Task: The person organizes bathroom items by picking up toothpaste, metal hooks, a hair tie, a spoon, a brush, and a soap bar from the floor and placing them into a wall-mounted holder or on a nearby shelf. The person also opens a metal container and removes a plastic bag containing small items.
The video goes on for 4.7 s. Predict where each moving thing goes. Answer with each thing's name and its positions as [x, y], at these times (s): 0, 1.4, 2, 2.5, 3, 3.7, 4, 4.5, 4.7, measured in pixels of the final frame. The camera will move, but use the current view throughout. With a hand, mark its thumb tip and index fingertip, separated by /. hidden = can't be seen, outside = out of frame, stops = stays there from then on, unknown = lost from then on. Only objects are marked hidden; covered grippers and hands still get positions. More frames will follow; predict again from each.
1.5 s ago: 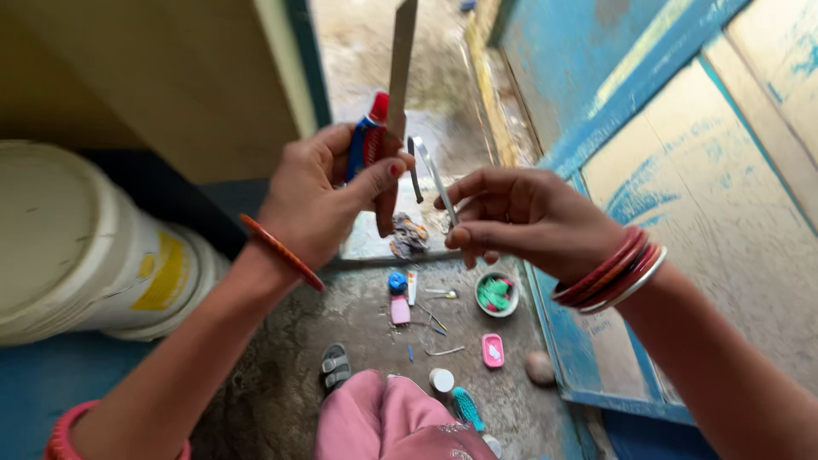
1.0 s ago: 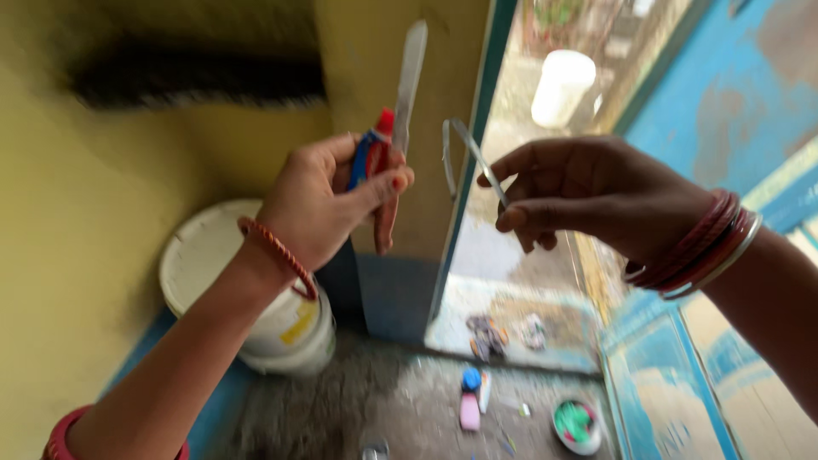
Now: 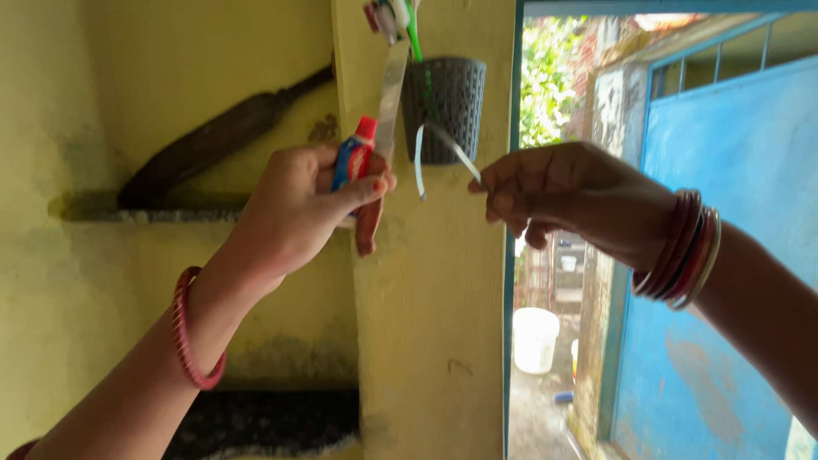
red and blue toothpaste tube: [355, 156] [468, 22] [478, 21] [469, 14] [481, 7] hidden hidden hidden hidden
knife with reddish-brown handle: [383, 147] [483, 13] [482, 22] [480, 22] hidden hidden hidden hidden hidden
steel tongue cleaner: [445, 141] [490, 35] [486, 63] [481, 59] [484, 57] [487, 55] [491, 78] stops
left hand: [383, 187]/[387, 184] [481, 59]/[453, 26] [496, 58]/[455, 25] [488, 52]/[464, 32] [489, 40]/outside [466, 39]/[456, 43] [484, 39]/[460, 38] [469, 87]/[467, 63] [472, 145]/[470, 126]
right hand: [507, 209]/[479, 192] [524, 56]/[501, 61] [518, 93]/[501, 87] [513, 93]/[500, 86] [516, 82]/[503, 80] [521, 83]/[506, 77] [512, 108]/[497, 105] [537, 123]/[529, 115] [550, 152]/[543, 146]

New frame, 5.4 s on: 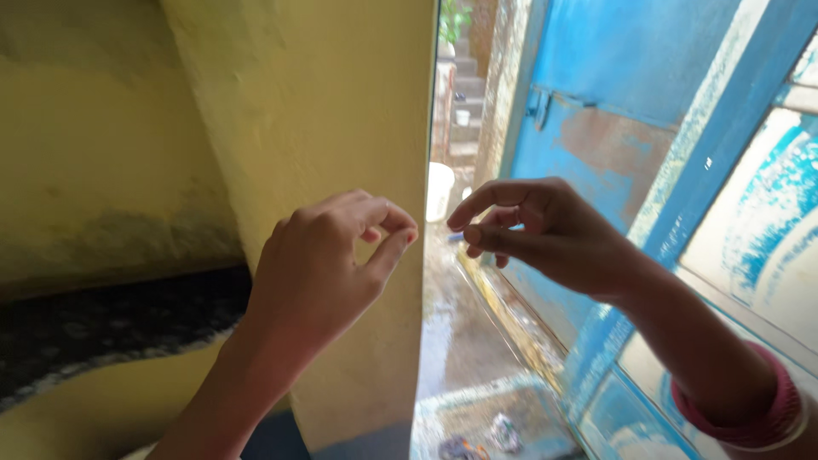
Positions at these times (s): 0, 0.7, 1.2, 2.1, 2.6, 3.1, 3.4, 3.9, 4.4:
left hand: [406, 237]/[400, 235] [462, 389]/[460, 381] [525, 444]/[521, 435] outside outside outside outside outside outside
right hand: [470, 238]/[452, 229] [486, 365]/[476, 359] [542, 421]/[535, 418] outside outside outside outside outside outside

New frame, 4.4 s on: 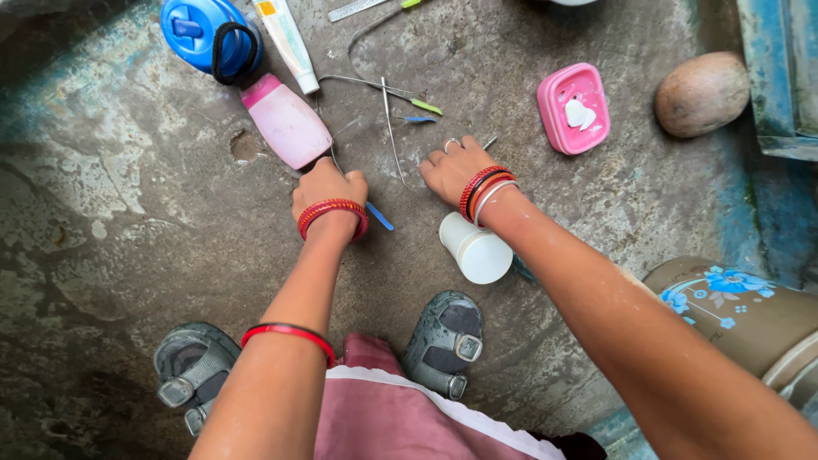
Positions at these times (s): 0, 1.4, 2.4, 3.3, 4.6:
blue-handled tongue cleaner: [335, 151] [233, 4] hidden hidden hidden
left hand: [351, 175]/[333, 178] [242, 90]/[234, 80] unknown

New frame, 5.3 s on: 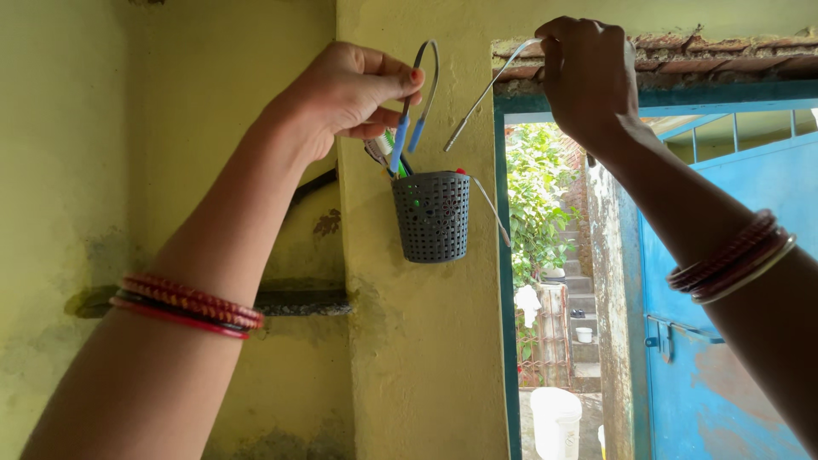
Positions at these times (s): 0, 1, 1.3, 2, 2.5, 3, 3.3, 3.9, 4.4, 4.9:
blue-handled tongue cleaner: [424, 57] [409, 196] [409, 202] [417, 215] [417, 220] [417, 220] [417, 220] hidden hidden hidden
steel tongue cleaner with metal grips: [521, 49] [433, 137] [422, 168] [469, 249] [469, 220] [469, 220] [469, 220] hidden hidden hidden
left hand: [420, 79]/[415, 96] [416, 186]/[411, 201] [418, 193]/[413, 206] [426, 213]/[417, 225] [404, 250]/[397, 256] [410, 394]/[401, 393] outside/[416, 451] outside outside outside
right hand: [549, 38]/[541, 37] [458, 126]/[459, 123] [437, 165]/[441, 157] [433, 183]/[447, 171] [434, 236]/[451, 208] [452, 346]/[461, 321] [462, 430]/[468, 404] outside outside outside

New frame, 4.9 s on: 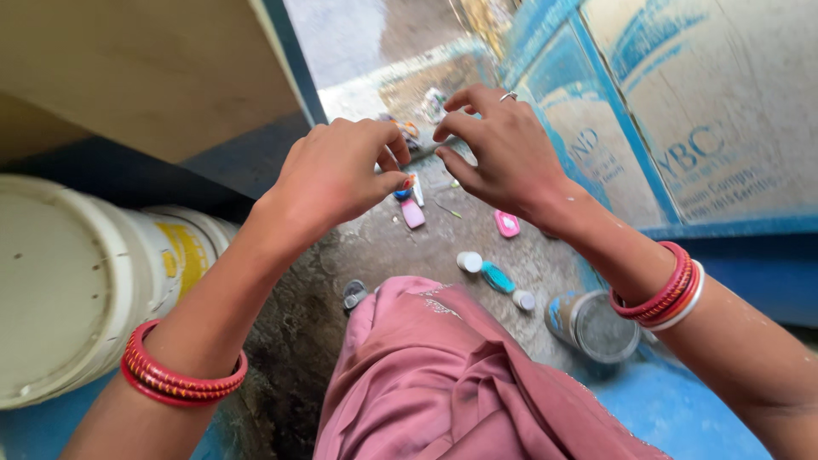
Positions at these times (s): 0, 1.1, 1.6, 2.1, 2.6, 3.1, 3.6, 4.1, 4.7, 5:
thin wire tongue cleaner: [444, 207] [444, 207] [444, 207] [444, 207] [431, 209] [431, 214] [429, 215] [431, 210] [426, 203] [433, 194]
green-handled tongue cleaner: hidden [435, 195] [435, 195] [435, 195] [435, 195] [435, 195] [435, 195] [435, 202] [442, 192] [449, 170]
left hand: [404, 180]/[397, 163] [493, 192]/[486, 183] [450, 203]/[445, 200] [441, 213]/[439, 213] [435, 212]/[434, 212] [436, 220]/[435, 220] [432, 217]/[435, 216] [433, 216]/[438, 212] [427, 212]/[432, 206] [436, 203]/[438, 199]
right hand: [442, 152]/[445, 141] [524, 178]/[523, 174] [471, 199]/[470, 196] [453, 209]/[452, 206] [446, 217]/[446, 210] [446, 218]/[447, 215] [442, 220]/[445, 220] [448, 220]/[452, 214] [449, 207]/[448, 201] [454, 188]/[453, 188]

